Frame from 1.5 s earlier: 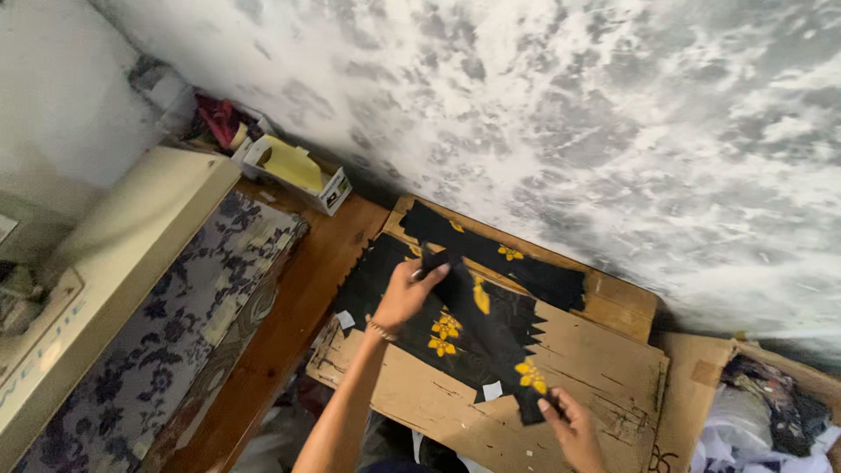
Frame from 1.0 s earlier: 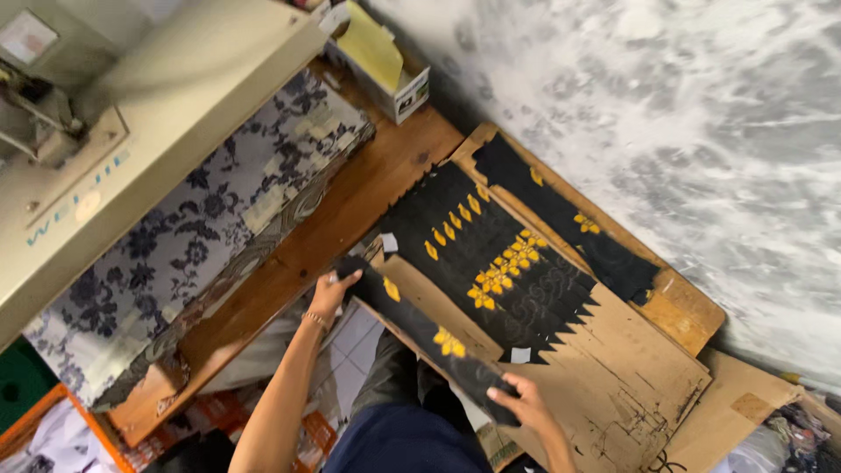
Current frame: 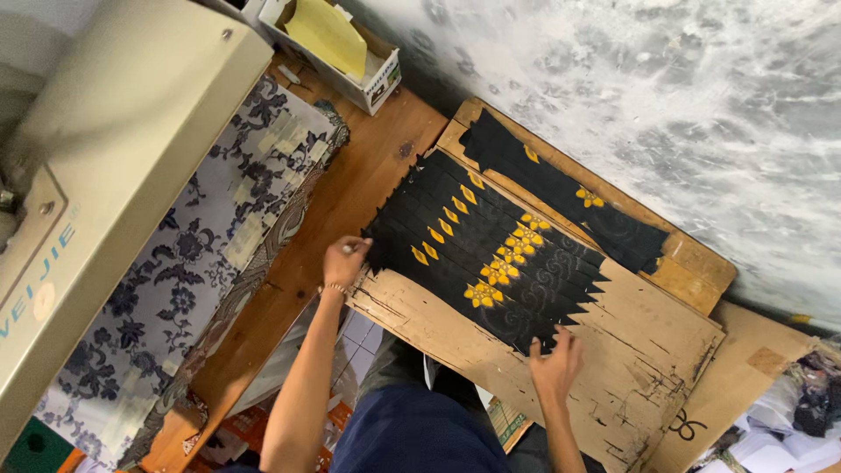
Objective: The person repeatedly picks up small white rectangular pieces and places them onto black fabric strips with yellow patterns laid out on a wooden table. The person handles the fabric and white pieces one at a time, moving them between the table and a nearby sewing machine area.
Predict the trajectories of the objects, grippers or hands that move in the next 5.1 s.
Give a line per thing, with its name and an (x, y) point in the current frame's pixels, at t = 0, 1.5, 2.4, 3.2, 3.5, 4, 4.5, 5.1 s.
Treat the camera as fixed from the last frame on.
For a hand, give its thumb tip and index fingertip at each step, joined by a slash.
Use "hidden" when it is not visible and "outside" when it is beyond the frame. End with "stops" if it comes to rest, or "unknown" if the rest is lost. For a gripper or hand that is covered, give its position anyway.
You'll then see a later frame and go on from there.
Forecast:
bunch of small white pieces: (348, 247) (525, 374) hidden hidden hidden hidden hidden (499, 364)
small white rectangular piece: hidden (551, 377) (540, 348) (536, 349) (531, 349) (531, 350) (533, 352) (533, 343)
left hand: (368, 243)/(363, 246) (545, 381)/(543, 382) (536, 344)/(530, 342) (525, 363)/(514, 356) (523, 363)/(511, 355) (521, 355)/(509, 354) (520, 360)/(525, 348) (515, 350)/(517, 343)
right hand: (538, 344)/(558, 330) (560, 381)/(556, 379) (543, 353)/(553, 343) (540, 353)/(544, 345) (536, 353)/(541, 347) (539, 356)/(543, 352) (537, 357)/(544, 353) (541, 358)/(563, 343)

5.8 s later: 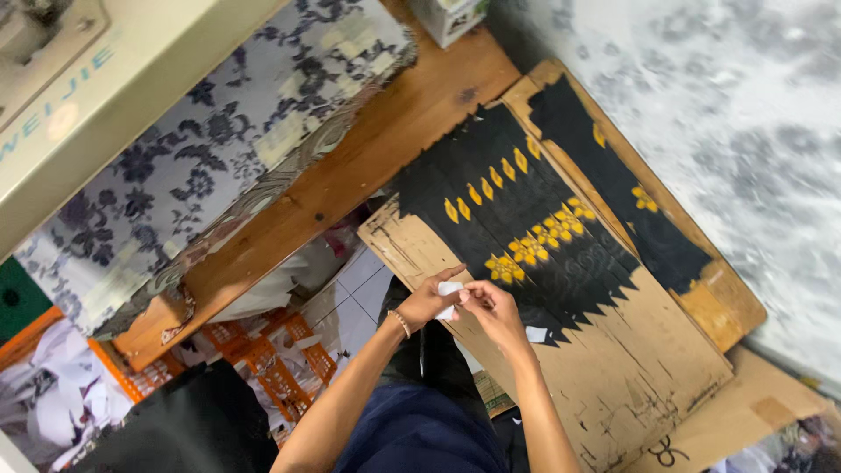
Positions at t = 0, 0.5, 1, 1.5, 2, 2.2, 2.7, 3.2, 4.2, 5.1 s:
black fabric strip with yellow flower: (620, 181) (620, 181) (620, 181) (620, 181) (620, 181) (620, 181) (616, 192) (611, 197) (700, 352) (458, 306)
bunch of small white pieces: (448, 292) (406, 264) (382, 209) (386, 200) (389, 204) (382, 207) (361, 321) (380, 272) hidden hidden
small white rectangular piece: hidden (432, 254) (409, 193) (408, 188) (411, 195) (407, 204) stops
left hand: (463, 295)/(465, 268) (426, 265)/(421, 265) (387, 201)/(394, 204) (398, 191)/(389, 197) (400, 199)/(392, 201) (399, 200)/(395, 208) (388, 297)/(385, 318) (410, 244)/(405, 262) (758, 449)/(776, 443) (394, 232)/(375, 248)
right hand: (463, 296)/(462, 294) (434, 253)/(433, 257) (409, 187)/(412, 187) (408, 187)/(414, 178) (415, 189)/(426, 185) (487, 180)/(495, 178) (550, 123)/(562, 117) (570, 138)/(574, 136) (706, 388)/(750, 381) (536, 369)/(540, 365)

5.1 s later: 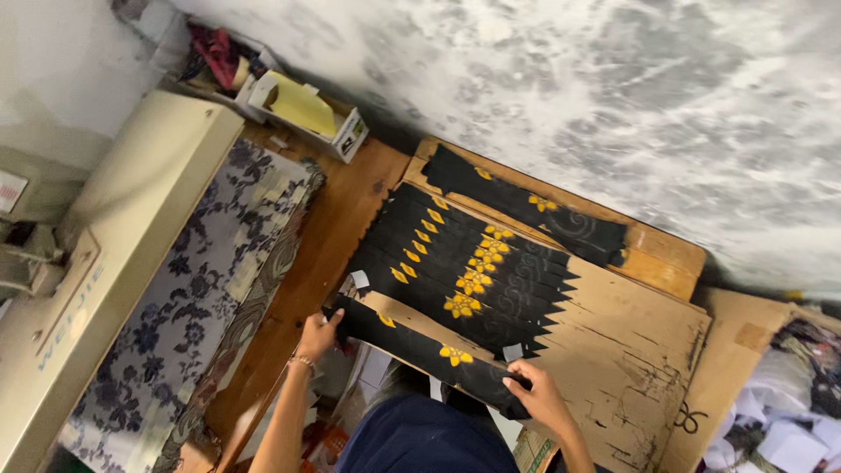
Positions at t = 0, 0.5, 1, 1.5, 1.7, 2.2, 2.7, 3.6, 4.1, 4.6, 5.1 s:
black fabric strip with yellow flower: (427, 351) (428, 318) (428, 311) (438, 314) stops
bunch of small white pieces: hidden (337, 283) (341, 279) (376, 322) (440, 375) (527, 429) (525, 414) (498, 374) (503, 367) (506, 366) (487, 360)
left hand: (346, 309)/(336, 328) (351, 281)/(345, 279) (353, 278)/(347, 274) (380, 300)/(396, 297) (460, 350)/(479, 342) (546, 444)/(551, 435) (543, 420)/(544, 419) (508, 375)/(504, 380) (508, 371)/(503, 366) (509, 370)/(504, 364) (491, 361)/(488, 363)
right hand: (505, 380)/(509, 375) (508, 357)/(512, 349) (507, 356)/(514, 346) (497, 351)/(506, 341) (498, 354)/(499, 350) (537, 438)/(536, 435) (546, 418)/(542, 420) (521, 383)/(521, 380) (524, 376)/(526, 378) stops

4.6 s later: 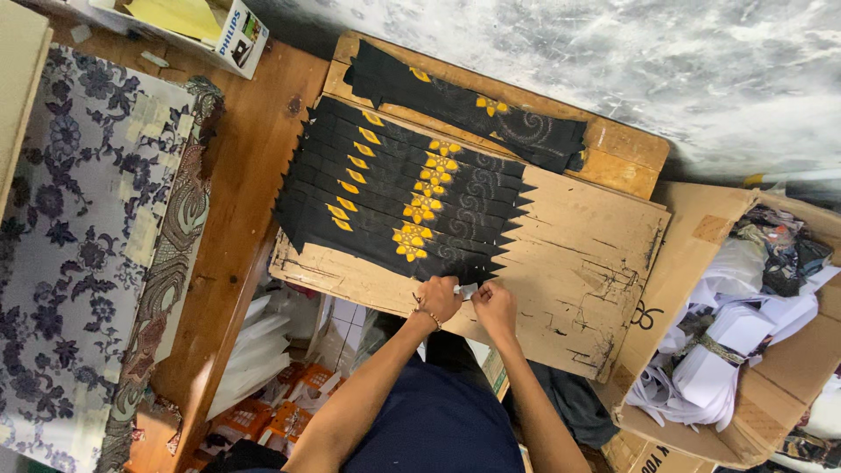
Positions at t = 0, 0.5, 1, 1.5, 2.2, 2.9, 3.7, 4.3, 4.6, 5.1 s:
bunch of small white pieces: (457, 289) (437, 286) (423, 294) (417, 302) (435, 312) (441, 319) (433, 309) (364, 309) (320, 298) (273, 279)
small white rectangular piece: (469, 289) (468, 289) (482, 284) (462, 305) (474, 301) (461, 288) (462, 287) hidden hidden hidden
small white rectangular piece: hidden hidden hidden hidden hidden hidden hidden hidden (352, 263) (277, 258)
left hand: (461, 292)/(455, 287) (441, 286)/(439, 289) (427, 293)/(424, 296) (422, 305)/(433, 296) (446, 312)/(443, 311) (439, 319)/(451, 294) (442, 308)/(441, 296) (381, 309)/(367, 276) (334, 287)/(343, 280) (288, 267)/(293, 259)
right hand: (474, 294)/(478, 296) (475, 295)/(479, 297) (485, 296)/(491, 295) (466, 307)/(464, 303) (478, 302)/(483, 288) (461, 291)/(471, 278) (468, 288)/(490, 282) (385, 301)/(383, 302) (363, 261)/(362, 258) (293, 253)/(288, 252)

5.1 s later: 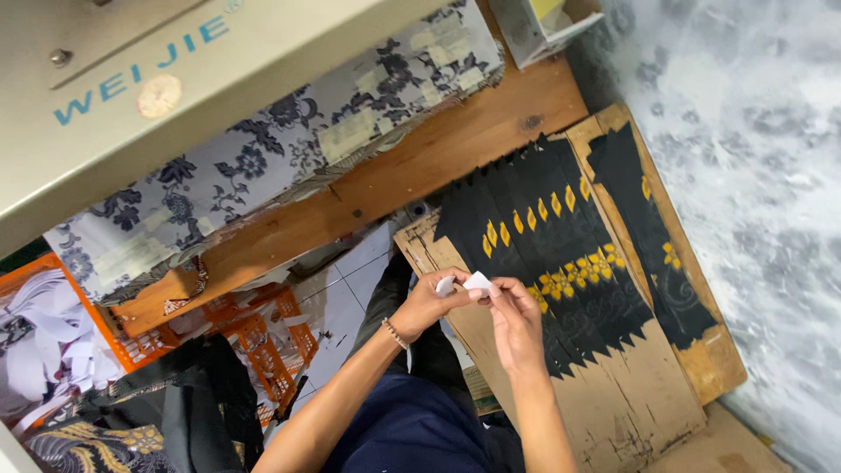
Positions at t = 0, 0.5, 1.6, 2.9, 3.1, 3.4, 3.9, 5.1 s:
black fabric strip with yellow flower: (652, 236) (652, 236) (652, 236) (655, 247) (662, 253) (658, 254) (650, 257) (683, 259)
bunch of small white pieces: (444, 285) (424, 248) (436, 224) (382, 315) (385, 314) (391, 306) (526, 246) (682, 258)
small white rectangular piece: (477, 281) (440, 245) (451, 208) (464, 217) stops
left hand: (473, 292)/(475, 284) (439, 253)/(433, 251) (447, 220)/(435, 219) (406, 296)/(399, 311) (407, 320)/(391, 327) (414, 318)/(386, 316) (554, 257)/(531, 260) (719, 297)/(690, 252)
right hand: (495, 290)/(490, 285) (443, 249)/(443, 234) (452, 213)/(465, 195) (616, 167)/(631, 165) (611, 169)/(631, 164) (617, 172)/(625, 171) (610, 191)/(630, 189) (677, 271)/(679, 265)

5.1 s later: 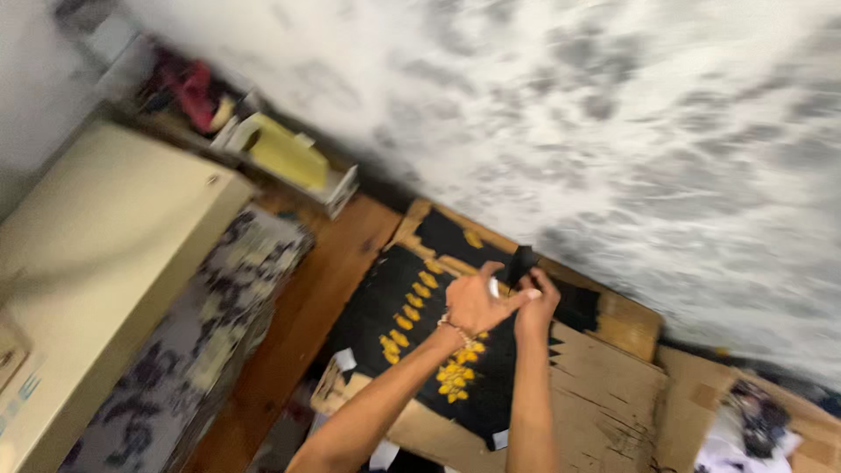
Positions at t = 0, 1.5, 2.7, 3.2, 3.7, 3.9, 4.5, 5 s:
black fabric strip with yellow flower: (520, 268) (497, 453) (438, 395) (437, 392) (444, 392) stops
bunch of small white pieces: (494, 286) (365, 430) (337, 347) (338, 351) (368, 424) (433, 470) outside outside
left hand: (530, 300)/(500, 276) (396, 414)/(372, 440) (355, 351)/(349, 355) (354, 354)/(347, 348) (375, 394)/(386, 395) (436, 424)/(466, 443) outside outside
right hand: (527, 276)/(526, 270) outside (524, 432)/(520, 432) (528, 434)/(534, 434) (540, 455)/(547, 445) outside/(516, 469) outside outside

